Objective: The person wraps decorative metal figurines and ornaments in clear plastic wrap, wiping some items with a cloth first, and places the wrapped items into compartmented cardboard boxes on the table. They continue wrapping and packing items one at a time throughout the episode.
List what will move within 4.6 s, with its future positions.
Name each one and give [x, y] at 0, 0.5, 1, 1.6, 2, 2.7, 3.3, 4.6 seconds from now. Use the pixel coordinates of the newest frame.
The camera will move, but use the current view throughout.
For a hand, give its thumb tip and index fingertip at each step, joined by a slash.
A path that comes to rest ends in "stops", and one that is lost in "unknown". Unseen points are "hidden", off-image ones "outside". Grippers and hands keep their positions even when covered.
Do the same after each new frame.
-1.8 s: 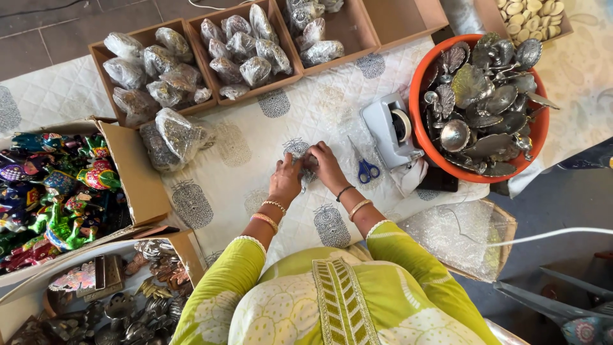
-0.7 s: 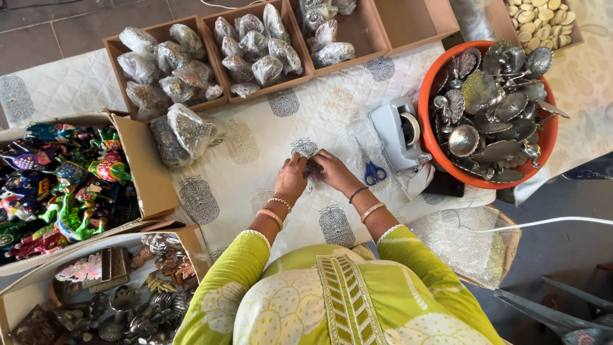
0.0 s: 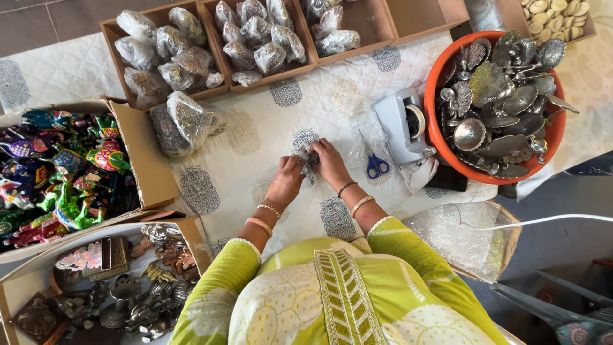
left hand: [302, 175]/[303, 161] [301, 168]/[307, 164] [303, 168]/[314, 151] [314, 174]/[315, 156] [306, 173]/[310, 157] [302, 169]/[302, 154] stops
right hand: [312, 162]/[312, 151] [313, 163]/[314, 151] [313, 161]/[315, 149] [318, 158]/[314, 146] [315, 163]/[312, 146] [431, 162]/[434, 160] [418, 139]/[422, 137] [413, 155]/[414, 153]

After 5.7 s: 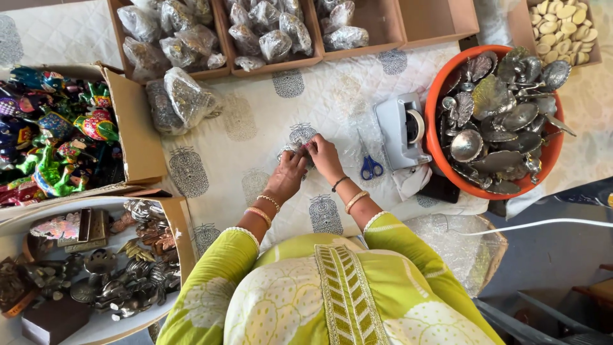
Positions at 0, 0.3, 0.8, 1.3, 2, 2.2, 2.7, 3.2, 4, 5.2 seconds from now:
metal figurine in clear plastic wrap: [300, 155] [300, 155] [302, 156] [303, 153] [313, 158] stops
left hand: [304, 173]/[305, 159] [304, 174]/[307, 158] [305, 175]/[306, 159] [305, 174]/[306, 158] [301, 165]/[306, 150] [300, 164]/[306, 152] [310, 170]/[313, 153] stops
right hand: [307, 142]/[311, 143] [306, 145]/[311, 144] [306, 148]/[312, 141] [308, 150]/[313, 139] [331, 167]/[339, 159] [324, 170]/[333, 153] [319, 151]/[318, 145] [322, 145]/[318, 134] [320, 144]/[316, 139] [320, 151]/[311, 140]

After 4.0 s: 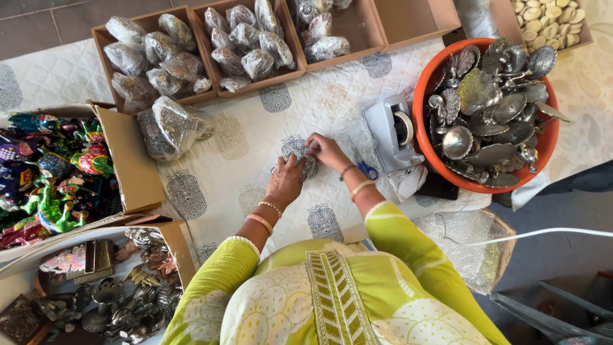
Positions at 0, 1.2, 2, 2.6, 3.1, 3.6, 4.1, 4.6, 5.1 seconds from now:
right hand: [311, 153]/[307, 148] [311, 159]/[302, 150] [310, 151]/[306, 147] [307, 152]/[302, 150] [311, 161]/[305, 150] [313, 160]/[306, 152] [304, 155]/[302, 150] [307, 153]/[302, 151] [318, 171]/[315, 163]

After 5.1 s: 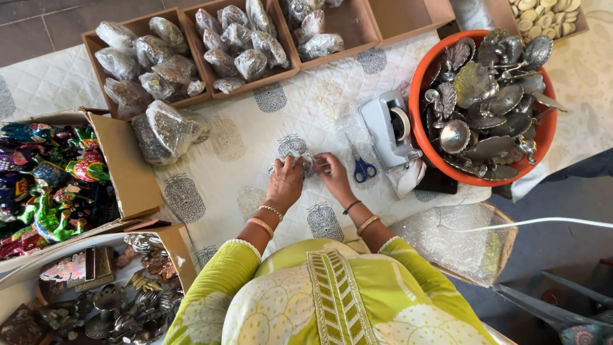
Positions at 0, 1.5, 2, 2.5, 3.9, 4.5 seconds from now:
left hand: [301, 181]/[302, 159] [296, 184]/[294, 169] [298, 182]/[296, 162] [299, 180]/[302, 160] stops
right hand: [317, 169]/[315, 161] [307, 174]/[307, 162] [311, 170]/[305, 161] [317, 168]/[319, 155] [419, 166]/[427, 159] [413, 165]/[417, 160]

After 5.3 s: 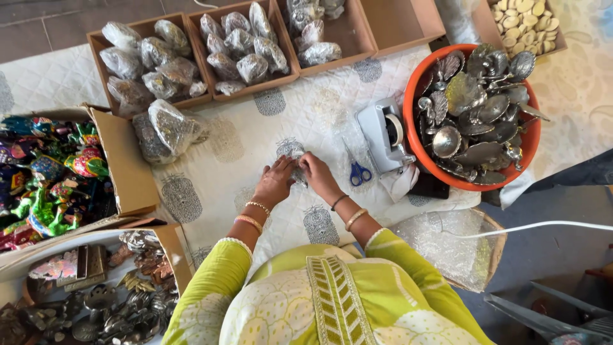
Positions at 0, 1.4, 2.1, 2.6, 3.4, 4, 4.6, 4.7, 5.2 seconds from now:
metal figurine in clear plastic wrap: [298, 168] [298, 168] [302, 168] [290, 173] [302, 179] [302, 181] [303, 177] [305, 171] [337, 153]
left hand: [292, 183]/[294, 162] [293, 184]/[294, 165] [294, 182]/[292, 162] [284, 169]/[279, 159] [293, 172]/[288, 161] [301, 181]/[297, 168] [299, 175]/[294, 158] [301, 167]/[295, 151] [337, 162]/[332, 134]
right hand: [301, 164]/[304, 162] [301, 167]/[300, 158] [309, 182]/[313, 170] [299, 193]/[292, 164] [322, 169]/[303, 175] [310, 183]/[310, 173] [345, 171]/[341, 165] [357, 171]/[349, 170] [352, 138]/[339, 140]

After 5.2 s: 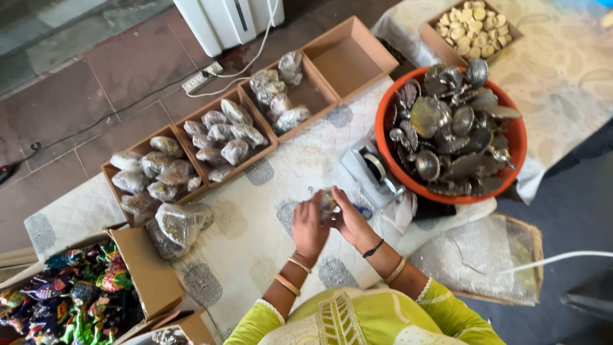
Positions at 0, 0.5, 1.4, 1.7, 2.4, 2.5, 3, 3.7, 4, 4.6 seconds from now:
metal figurine in clear plastic wrap: [327, 206] [326, 118] [295, 87] [295, 88] [297, 90] [297, 89] [299, 90] [300, 91] [301, 92] [298, 88]
left hand: [329, 214]/[315, 191] [289, 218]/[274, 201] [288, 236]/[278, 222] stops
right hand: [336, 189]/[327, 193] [327, 131]/[330, 110] [301, 92]/[289, 82] [302, 95]/[290, 80] [307, 85]/[292, 83] [306, 81]/[291, 83] [308, 91]/[291, 79] [306, 100]/[294, 82] [308, 103]/[295, 81] [307, 88]/[295, 78]

